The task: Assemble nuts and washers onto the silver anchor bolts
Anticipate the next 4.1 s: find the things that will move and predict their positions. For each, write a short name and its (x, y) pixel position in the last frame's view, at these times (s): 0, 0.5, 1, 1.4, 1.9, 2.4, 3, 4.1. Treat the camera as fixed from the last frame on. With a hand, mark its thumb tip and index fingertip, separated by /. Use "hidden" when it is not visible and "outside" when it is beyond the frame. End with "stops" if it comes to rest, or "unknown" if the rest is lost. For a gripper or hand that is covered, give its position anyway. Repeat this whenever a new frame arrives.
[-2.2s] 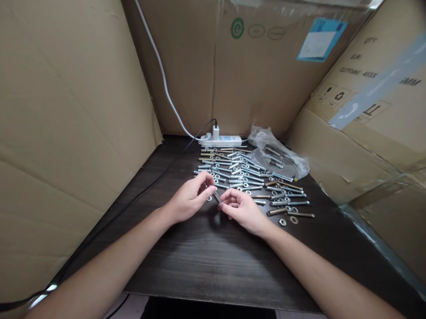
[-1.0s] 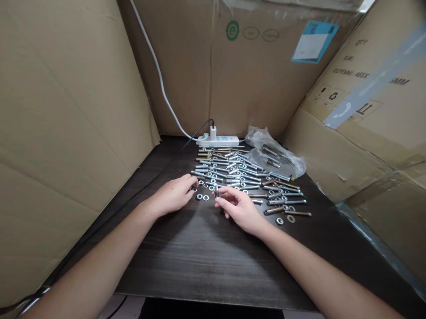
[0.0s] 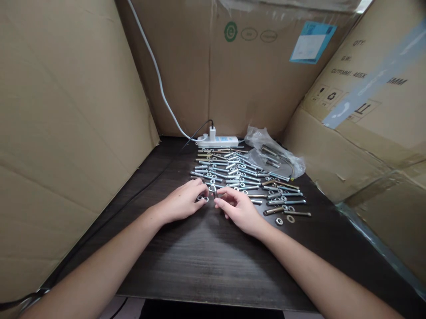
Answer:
silver washer: (206, 199) (205, 200) (206, 184) (207, 188) hidden hidden hidden hidden
left hand: (207, 200)/(207, 199) (204, 203)/(206, 204) (207, 182)/(205, 191) (208, 182)/(204, 193) (210, 187)/(205, 198) (210, 188)/(209, 194) (196, 196)/(201, 196) (209, 187)/(207, 195)

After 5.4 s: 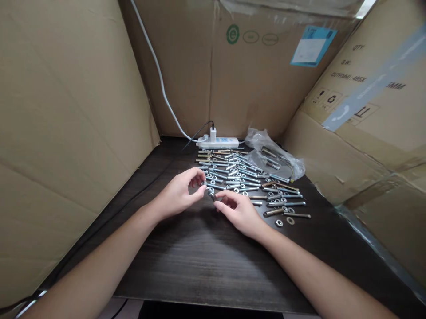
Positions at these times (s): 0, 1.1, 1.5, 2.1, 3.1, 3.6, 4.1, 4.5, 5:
left hand: (205, 188)/(205, 184) (213, 189)/(202, 194) (204, 192)/(210, 184) (201, 192)/(211, 186) (211, 190)/(203, 194) (209, 186)/(200, 192) (204, 189)/(205, 190) (203, 193)/(208, 190) (210, 188)/(197, 195)

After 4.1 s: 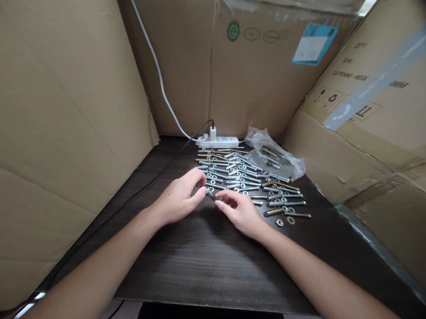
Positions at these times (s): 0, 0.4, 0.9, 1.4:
left hand: (204, 189)/(205, 190) (203, 193)/(208, 190) (210, 188)/(197, 195) (208, 191)/(202, 192)

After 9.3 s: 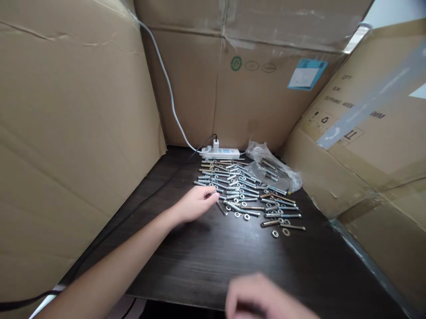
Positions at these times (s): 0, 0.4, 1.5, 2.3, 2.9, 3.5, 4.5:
silver anchor bolt: (222, 208) (229, 202) (231, 198) (231, 197) (231, 198) (232, 196) (278, 175)
left hand: (220, 195)/(207, 202) (225, 192)/(217, 201) (224, 202)/(223, 203) (225, 205)/(227, 206) (226, 204)/(226, 205) (227, 203)/(225, 209) (223, 200)/(226, 203)
right hand: (225, 306)/(229, 316) (226, 207)/(225, 211) (233, 207)/(238, 219) (234, 207)/(242, 219) (232, 208)/(241, 219) (234, 204)/(240, 216) (280, 176)/(278, 177)

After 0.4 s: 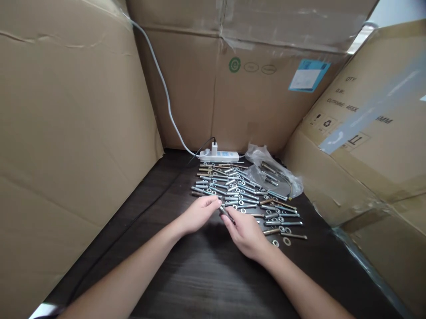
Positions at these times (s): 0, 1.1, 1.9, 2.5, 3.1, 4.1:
silver anchor bolt: (226, 214) (228, 210) (229, 208) (228, 209) (230, 207) (278, 179)
left hand: (223, 200)/(214, 210) (222, 212)/(221, 212) (223, 214)/(224, 215) (224, 213)/(223, 215) (224, 213)/(223, 218) (220, 209)/(224, 212)
right hand: (224, 216)/(223, 220) (231, 216)/(237, 229) (232, 217)/(240, 229) (230, 217)/(239, 229) (232, 214)/(238, 226) (280, 180)/(278, 181)

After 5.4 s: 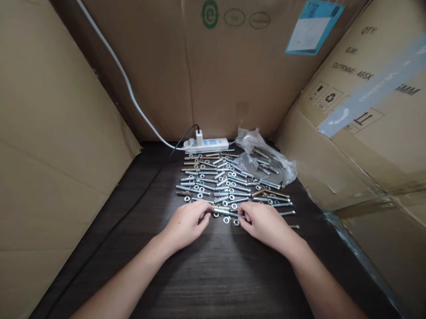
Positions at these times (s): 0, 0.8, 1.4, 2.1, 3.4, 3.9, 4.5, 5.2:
silver anchor bolt: (230, 214) (220, 216) (211, 218) (208, 211) (213, 217) (220, 225) (223, 226) (224, 229)
silver washer: (236, 222) hidden hidden (236, 223) hidden (227, 208) (227, 209) (227, 212)
left hand: (208, 215)/(214, 215) (217, 235)/(217, 201) (213, 228)/(213, 204) (210, 222)/(208, 199) (214, 229)/(216, 203) (220, 239)/(223, 210) (225, 245)/(229, 210) (227, 248)/(227, 209)
right hand: (242, 219)/(241, 219) (222, 222)/(223, 223) (231, 217)/(223, 214) (240, 227)/(239, 223) (229, 223)/(230, 223) (234, 210)/(227, 209) stops

